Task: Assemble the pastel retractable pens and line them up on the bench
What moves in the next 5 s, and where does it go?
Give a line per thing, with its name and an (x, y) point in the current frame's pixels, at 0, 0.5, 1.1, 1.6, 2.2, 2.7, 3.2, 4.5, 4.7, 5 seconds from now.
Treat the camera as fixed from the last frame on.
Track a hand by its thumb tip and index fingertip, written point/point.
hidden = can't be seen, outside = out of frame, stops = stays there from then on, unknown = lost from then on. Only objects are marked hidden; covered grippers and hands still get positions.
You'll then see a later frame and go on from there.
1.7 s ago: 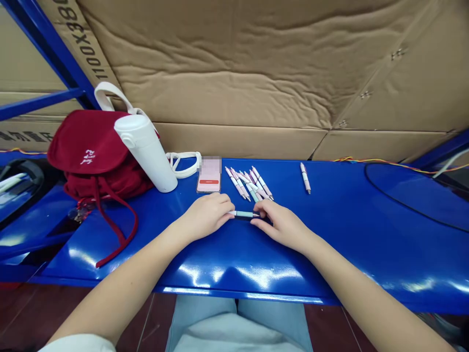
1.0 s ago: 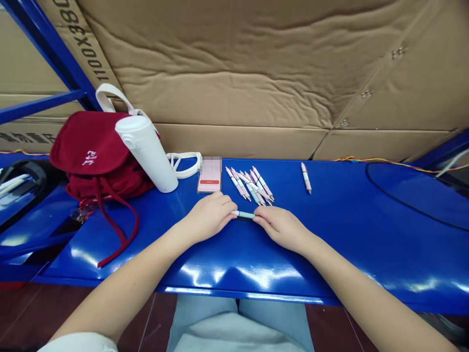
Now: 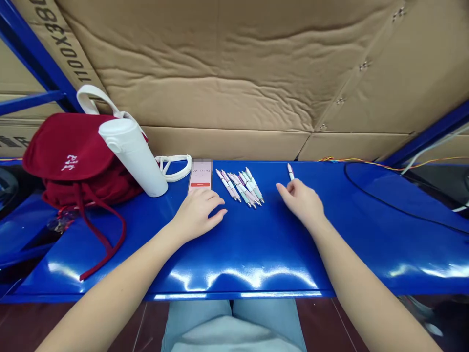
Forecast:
pink retractable pen: (292, 177) (249, 184) (224, 214) (224, 216) (225, 215) (225, 215) (214, 212) (213, 213) (216, 213) (218, 213)
small metallic pen tip: hidden hidden hidden hidden hidden hidden (254, 213) (249, 231) stops
left hand: (225, 210)/(224, 205) (228, 210)/(231, 197) (232, 219)/(235, 215) (231, 219)/(235, 216) (232, 218)/(237, 212) (230, 217)/(235, 215) (223, 212)/(223, 212) (217, 215)/(215, 210) (218, 214)/(216, 213) (220, 214)/(218, 214)
right hand: (278, 185)/(286, 194) (266, 195)/(265, 199) (243, 217)/(246, 228) (245, 213)/(246, 218) (244, 219)/(243, 220) (245, 220)/(243, 217) (255, 214)/(253, 213) (248, 217)/(247, 217) stops

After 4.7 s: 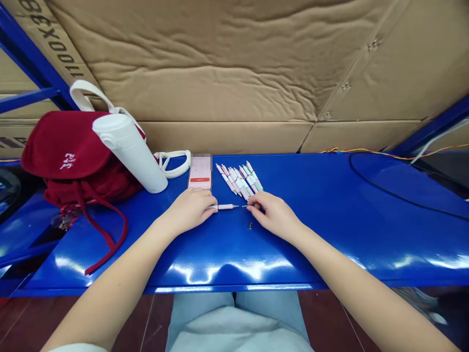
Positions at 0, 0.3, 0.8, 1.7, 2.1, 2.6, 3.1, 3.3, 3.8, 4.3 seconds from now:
pink retractable pen: (215, 207) (218, 208) (221, 208) (222, 211) (224, 207) (225, 206) (226, 208) stops
small metallic pen tip: (250, 226) (250, 226) (250, 226) (244, 210) hidden hidden hidden hidden hidden hidden
left hand: (217, 208)/(216, 208) (219, 209)/(218, 208) (223, 210)/(222, 208) (224, 211)/(223, 210) (225, 209)/(225, 207) (225, 208)/(226, 206) (225, 210)/(227, 208) stops
right hand: (250, 208)/(248, 208) (250, 208)/(248, 209) (245, 214)/(243, 207) (248, 212)/(245, 212) (247, 206)/(243, 206) (246, 207)/(243, 209) (244, 209)/(244, 214) (243, 212)/(242, 205) (244, 211)/(243, 215) (246, 208)/(248, 218)

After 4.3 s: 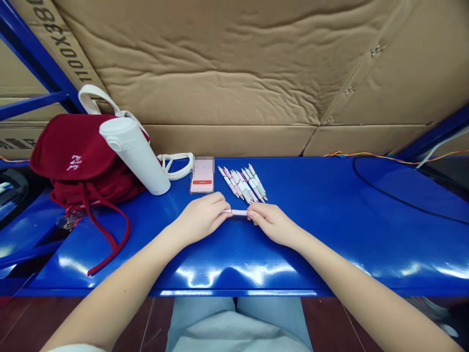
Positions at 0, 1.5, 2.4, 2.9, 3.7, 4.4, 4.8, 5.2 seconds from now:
mint green retractable pen: (256, 182) (241, 186) (231, 211) (231, 215) (233, 215) (231, 214) stops
pink retractable pen: (230, 212) (300, 176) stops
left hand: (230, 213)/(229, 213) (240, 213)/(242, 197) (232, 214)/(233, 210) (233, 214)/(235, 214) stops
right hand: (249, 211)/(250, 222) (257, 196)/(260, 207) (249, 208)/(253, 220) (250, 209)/(253, 220) (251, 211)/(253, 220) (249, 213)/(247, 217) (251, 217)/(250, 217) (250, 211)/(250, 212)

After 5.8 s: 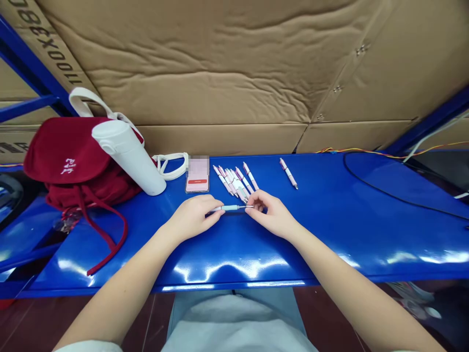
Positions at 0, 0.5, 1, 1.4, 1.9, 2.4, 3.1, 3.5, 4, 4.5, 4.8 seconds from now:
mint green retractable pen: (221, 208) (215, 205) (209, 205) (208, 205) (214, 205) (219, 206) (222, 208) (219, 205) (220, 205) (221, 207) (223, 209)
left hand: (222, 212)/(225, 209) (217, 207)/(219, 204) (235, 217)/(235, 217) (231, 213)/(230, 213) (214, 207)/(214, 204) (217, 209)/(219, 207) (221, 211)/(222, 209) (217, 208)/(219, 205) (218, 207)/(220, 205) (219, 209)/(222, 206) (221, 211)/(223, 208)
right hand: (247, 209)/(249, 208) (250, 207)/(250, 208) (238, 215)/(238, 217) (241, 216)/(239, 210) (246, 208)/(243, 210) (248, 205)/(245, 207) (245, 205)/(242, 208) (242, 214)/(241, 210) (254, 199)/(252, 198) (246, 209)/(245, 205) (245, 209)/(243, 207)

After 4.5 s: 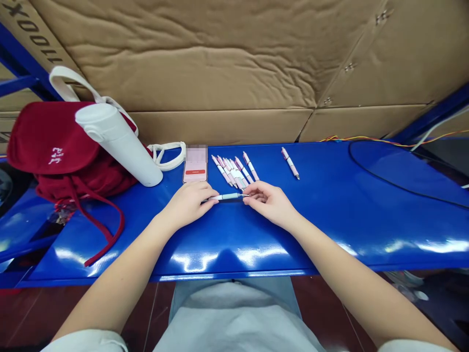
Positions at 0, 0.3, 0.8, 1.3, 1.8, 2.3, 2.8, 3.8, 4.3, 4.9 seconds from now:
mint green retractable pen: (220, 198) (222, 200) (225, 196) (224, 199) (223, 198) (224, 200) (223, 198) (286, 164) stops
pale pink retractable pen: (251, 167) (251, 167) (251, 167) (251, 167) (251, 167) (251, 167) (251, 167) (251, 168) (225, 196) (225, 202)
left hand: (217, 200)/(220, 197) (220, 202)/(222, 199) (222, 198)/(223, 197) (220, 201)/(223, 198) (219, 200)/(222, 198) (219, 201)/(223, 198) (218, 198)/(221, 197) (216, 196)/(217, 188) (221, 198)/(226, 189) (222, 204)/(226, 198)
right hand: (245, 199)/(245, 196) (244, 200)/(243, 198) (247, 198)/(247, 196) (244, 195)/(247, 207) (244, 199)/(242, 204) (240, 206)/(240, 199) (241, 202)/(240, 200) (259, 180)/(264, 180) (242, 197)/(240, 200) (243, 203)/(244, 205)

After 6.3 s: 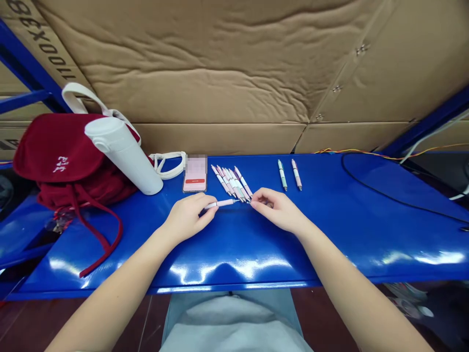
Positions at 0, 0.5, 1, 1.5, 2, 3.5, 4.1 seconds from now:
pale pink retractable pen: (218, 203) (228, 213) (224, 211) (215, 208) (216, 208) stops
small metallic pen tip: (251, 202) (247, 207) (243, 211) (240, 216) (240, 216) (238, 209) (236, 211)
left hand: (215, 207)/(218, 205) (221, 216)/(227, 216) (219, 214)/(223, 214) (218, 210)/(217, 210) (218, 210)/(216, 210) stops
right hand: (252, 203)/(254, 205) (234, 215)/(232, 217) (236, 217)/(235, 211) (250, 205)/(248, 205) (247, 206)/(245, 207) (243, 210)/(240, 210) (241, 212)/(237, 211)

